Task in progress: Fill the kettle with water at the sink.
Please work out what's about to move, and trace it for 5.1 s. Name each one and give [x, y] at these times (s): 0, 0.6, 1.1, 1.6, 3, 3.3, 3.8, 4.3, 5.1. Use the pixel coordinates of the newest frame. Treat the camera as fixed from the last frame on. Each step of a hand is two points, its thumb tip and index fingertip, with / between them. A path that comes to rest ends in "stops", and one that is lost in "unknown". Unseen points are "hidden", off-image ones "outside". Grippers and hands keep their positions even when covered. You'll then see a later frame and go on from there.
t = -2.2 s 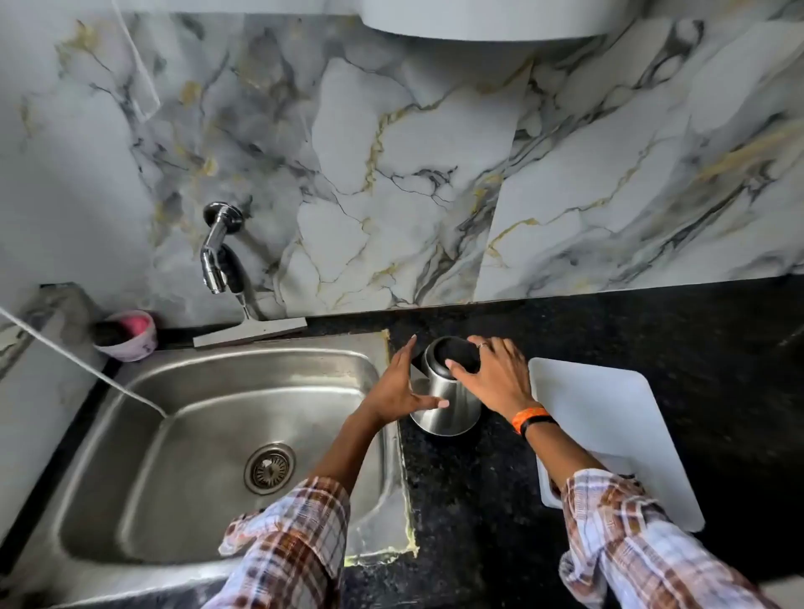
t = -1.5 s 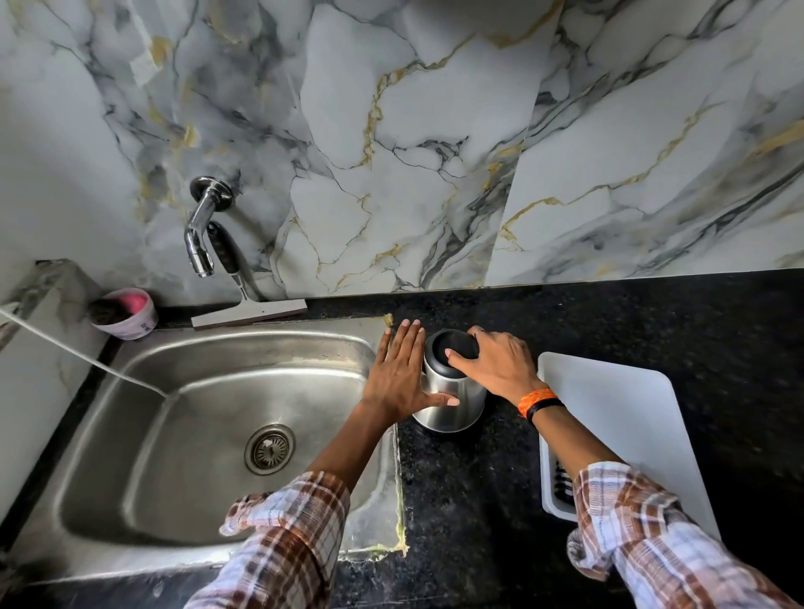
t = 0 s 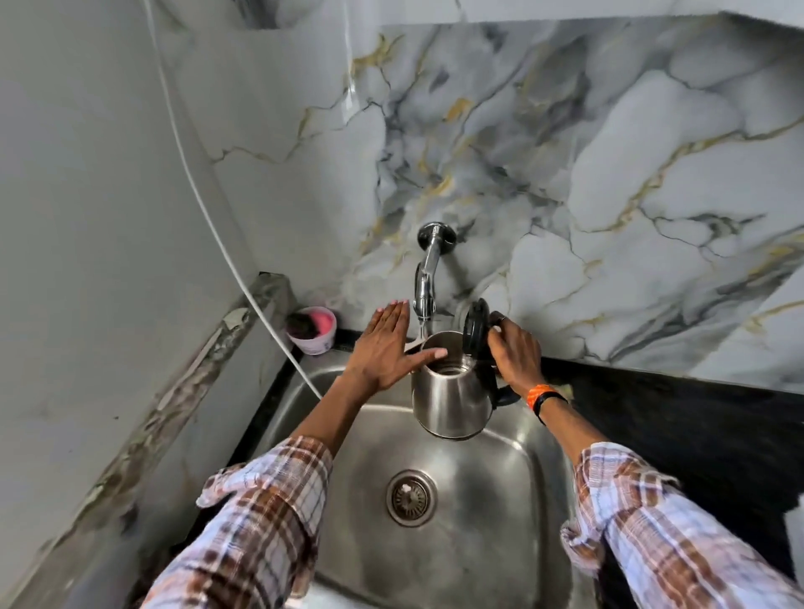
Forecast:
steel electric kettle with black lid and handle: [452, 389] [440, 377] [432, 383] [428, 388] [425, 384] [425, 384] [430, 384] [427, 384] [458, 400]
left hand: [444, 346]/[403, 299] [433, 311]/[443, 315] [437, 312]/[437, 307] [417, 384]/[404, 326] [414, 376]/[402, 320] [414, 377]/[402, 320] [423, 342]/[413, 300] [428, 308]/[427, 313] [455, 395]/[437, 347]
right hand: [488, 325]/[483, 325] [477, 320]/[476, 326] [476, 328]/[472, 329] [469, 332]/[468, 340] [468, 327]/[470, 340] [468, 328]/[470, 341] [471, 328]/[475, 338] [467, 326]/[471, 340] [508, 344]/[512, 362]

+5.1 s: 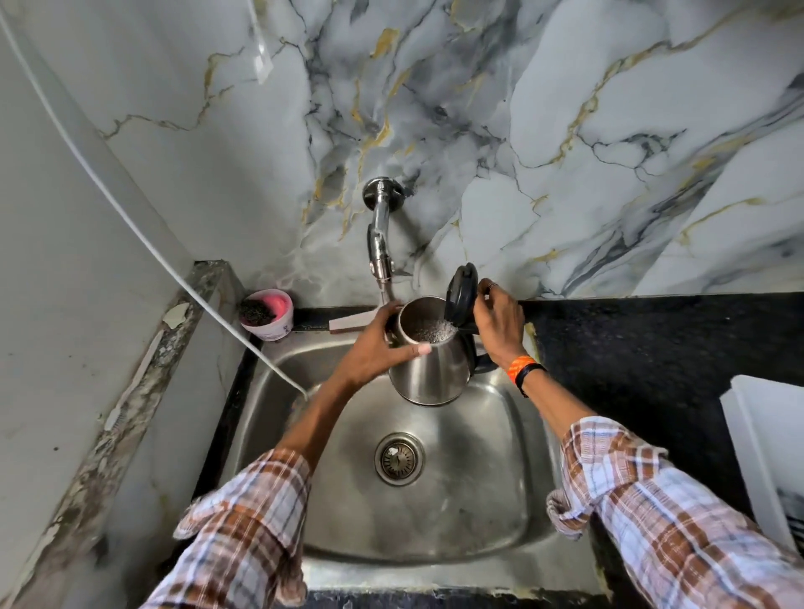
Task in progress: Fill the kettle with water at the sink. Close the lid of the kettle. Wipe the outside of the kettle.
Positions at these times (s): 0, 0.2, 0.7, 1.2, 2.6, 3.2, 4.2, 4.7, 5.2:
steel electric kettle with black lid and handle: [431, 355] [485, 376] [656, 431] [700, 443] [695, 439] [695, 439] [684, 432] stops
purple and white striped cloth: hidden outside outside outside outside outside [715, 464] [687, 445] [667, 426]
left hand: [428, 350]/[402, 307] [481, 394]/[456, 328] [684, 455]/[618, 363] [745, 476]/[655, 378] outside [756, 526]/[735, 476] [729, 473]/[648, 440] [684, 437]/[625, 407] [656, 404]/[637, 383]
right hand: [472, 290]/[478, 307] [538, 312]/[531, 322] [742, 366]/[718, 374] [783, 386]/[753, 379] outside [796, 530]/[775, 513] [734, 402]/[708, 378] [702, 418]/[694, 369] [696, 427]/[687, 374]

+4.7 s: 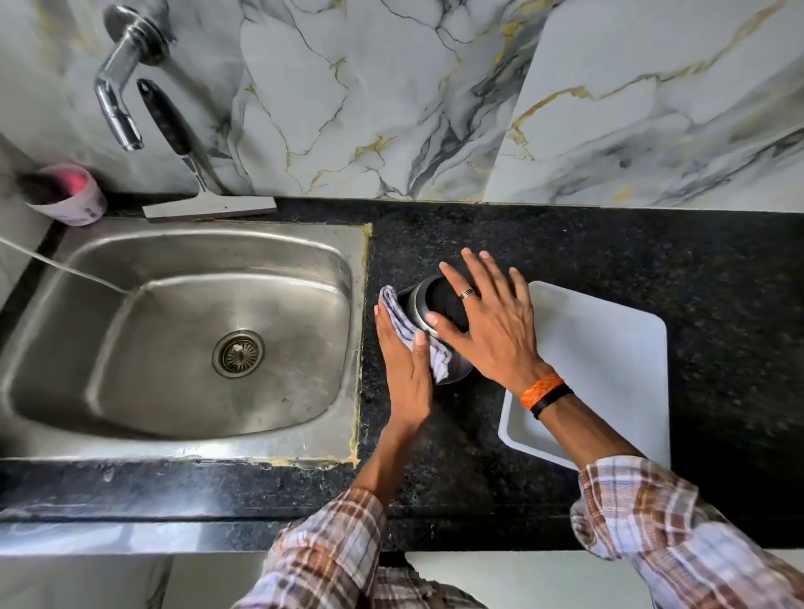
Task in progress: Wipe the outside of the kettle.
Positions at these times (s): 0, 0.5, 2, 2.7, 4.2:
steel electric kettle with black lid and handle: [440, 326] [436, 328] [435, 327] [440, 325] [454, 338]
purple and white striped cloth: [411, 334] [399, 315] [399, 292] [420, 343] [597, 429]
left hand: [418, 328]/[382, 300] [402, 297]/[408, 279] [421, 278]/[438, 283] [412, 339]/[380, 319] [545, 408]/[546, 383]
right hand: [435, 311]/[449, 265] [431, 319]/[441, 270] [432, 325]/[440, 272] [432, 324]/[440, 273] [605, 406]/[619, 390]

